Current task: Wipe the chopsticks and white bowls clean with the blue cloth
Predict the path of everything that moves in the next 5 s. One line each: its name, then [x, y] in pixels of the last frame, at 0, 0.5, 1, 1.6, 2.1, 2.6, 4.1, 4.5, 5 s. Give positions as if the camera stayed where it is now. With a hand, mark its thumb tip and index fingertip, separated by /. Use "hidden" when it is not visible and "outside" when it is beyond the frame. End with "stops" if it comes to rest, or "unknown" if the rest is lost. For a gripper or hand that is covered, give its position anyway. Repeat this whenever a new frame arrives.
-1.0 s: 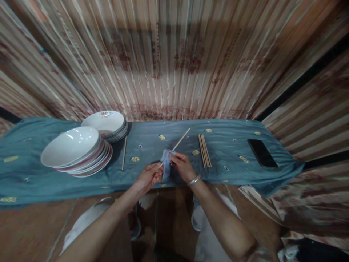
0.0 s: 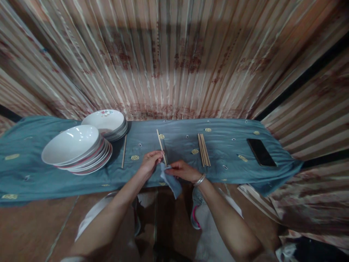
light blue cloth: [171, 181] [185, 186] [191, 181] [190, 181] [177, 178] [165, 166] hidden [167, 155] [182, 143]
single wooden chopstick: [162, 148] [179, 152] [197, 146] [198, 146] hidden hidden hidden hidden hidden
single wooden chopstick: [124, 152] [124, 152] [124, 152] [124, 152] [124, 152] [136, 148] [174, 150] [172, 144] [172, 151]
left hand: [166, 153]/[164, 154] [185, 156]/[180, 160] [197, 150]/[197, 154] [195, 153]/[196, 155] [135, 156]/[139, 148] [135, 160]/[134, 158] [164, 164]/[163, 168] [162, 163]/[160, 164] [162, 163]/[160, 168]
right hand: [165, 173]/[169, 178] [181, 176]/[183, 180] [189, 173]/[190, 175] [189, 170]/[188, 174] [176, 167]/[175, 169] [170, 153]/[171, 156] unknown

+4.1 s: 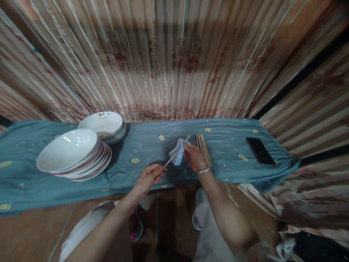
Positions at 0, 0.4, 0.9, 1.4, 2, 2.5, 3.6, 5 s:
light blue cloth: hidden [168, 158] [183, 144] [164, 162] [184, 147] [168, 161] [185, 187] [215, 171]
single wooden chopstick: [176, 153] [174, 147] [174, 154] [172, 145] [177, 154] [175, 144] [169, 151] hidden
left hand: [166, 167]/[165, 171] [164, 165]/[161, 167] [164, 166]/[162, 171] [163, 161]/[162, 165] [166, 168]/[165, 172] [168, 166]/[166, 171] [173, 154]/[170, 156] [204, 152]/[205, 154]

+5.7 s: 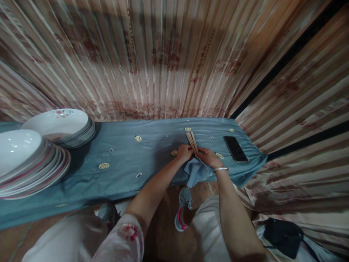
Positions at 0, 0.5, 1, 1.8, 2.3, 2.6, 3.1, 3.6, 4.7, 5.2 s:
light blue cloth: [197, 171] [198, 173] [203, 178] [131, 163] [106, 160] [70, 166] [69, 166] [69, 162] [153, 158] [125, 167]
bunch of wooden chopsticks: [193, 143] [193, 145] [194, 150] stops
white bowl: [12, 154] [12, 154] [12, 154] [12, 154] [12, 154] [12, 154] [10, 162] [13, 156] [115, 155] [122, 150]
left hand: [192, 151]/[193, 149] [192, 152]/[192, 145] [185, 167]/[184, 159] [127, 159]/[130, 154] [100, 161]/[105, 159] [80, 165]/[84, 162] [64, 164]/[72, 157] unknown
right hand: [196, 154]/[193, 151] [199, 155]/[195, 150] [196, 159]/[191, 158] [131, 152]/[133, 152] [102, 149]/[110, 154] [52, 154]/[74, 157] [39, 152]/[49, 147] [40, 142]/[49, 140] [152, 146]/[157, 139] [138, 148]/[142, 136]

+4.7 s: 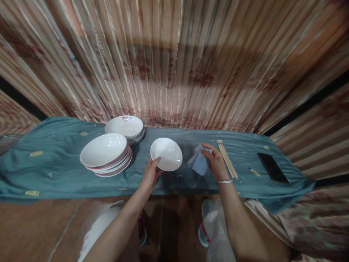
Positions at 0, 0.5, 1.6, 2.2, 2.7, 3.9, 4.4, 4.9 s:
light blue cloth: [199, 161] [175, 165] [177, 164] [176, 164] [181, 155] [176, 153] [184, 168] [183, 155]
white bowl: [166, 154] [173, 151] [181, 157] [180, 158] [188, 163] [189, 164] [182, 162] [188, 167]
left hand: [161, 158]/[159, 154] [168, 161]/[169, 158] [173, 162]/[174, 160] [173, 163]/[172, 159] [179, 163]/[178, 159] [177, 160]/[180, 160] [174, 161]/[174, 157] [175, 161]/[179, 160]
right hand: [201, 151]/[201, 145] [188, 151]/[189, 141] [178, 166]/[174, 168] [175, 176]/[176, 176] [180, 166]/[175, 157] [178, 164]/[173, 155] [187, 173]/[184, 177] [185, 160]/[179, 154]

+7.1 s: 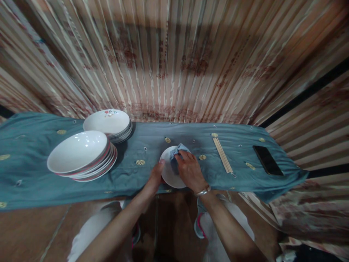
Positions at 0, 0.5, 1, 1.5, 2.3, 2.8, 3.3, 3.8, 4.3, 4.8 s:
light blue cloth: [178, 153] [177, 162] [164, 160] [175, 169] [174, 170] [179, 152] [166, 169] [174, 178] [181, 155] [168, 170]
white bowl: hidden [173, 163] [173, 163] [173, 163] [174, 164] [177, 166] [179, 167] [172, 162] [174, 165] [177, 166]
right hand: [180, 163]/[174, 156] [182, 164]/[177, 160] [168, 167]/[161, 158] [178, 173]/[173, 174] [172, 172]/[173, 177] [178, 159]/[174, 151] [166, 169]/[159, 168] [172, 177]/[172, 184] [180, 161]/[175, 155] [166, 172]/[159, 171]

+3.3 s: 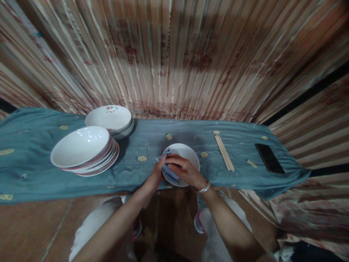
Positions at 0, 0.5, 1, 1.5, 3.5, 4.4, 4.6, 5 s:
light blue cloth: [168, 165] [175, 174] [183, 152] [170, 166] [175, 152] [184, 161] [189, 155] [184, 150]
white bowl: [181, 164] [174, 158] [175, 162] [179, 162] hidden [172, 158] [173, 158] [179, 164]
left hand: [165, 155]/[172, 158] [162, 154]/[165, 152] [166, 155]/[168, 154] [163, 154]/[170, 157] unknown
right hand: [168, 165]/[161, 164] [174, 173]/[174, 180] [182, 157]/[177, 152] [168, 168]/[161, 167] [175, 161]/[171, 148] [179, 168]/[178, 174] [183, 161]/[181, 166] [181, 156]/[175, 149]

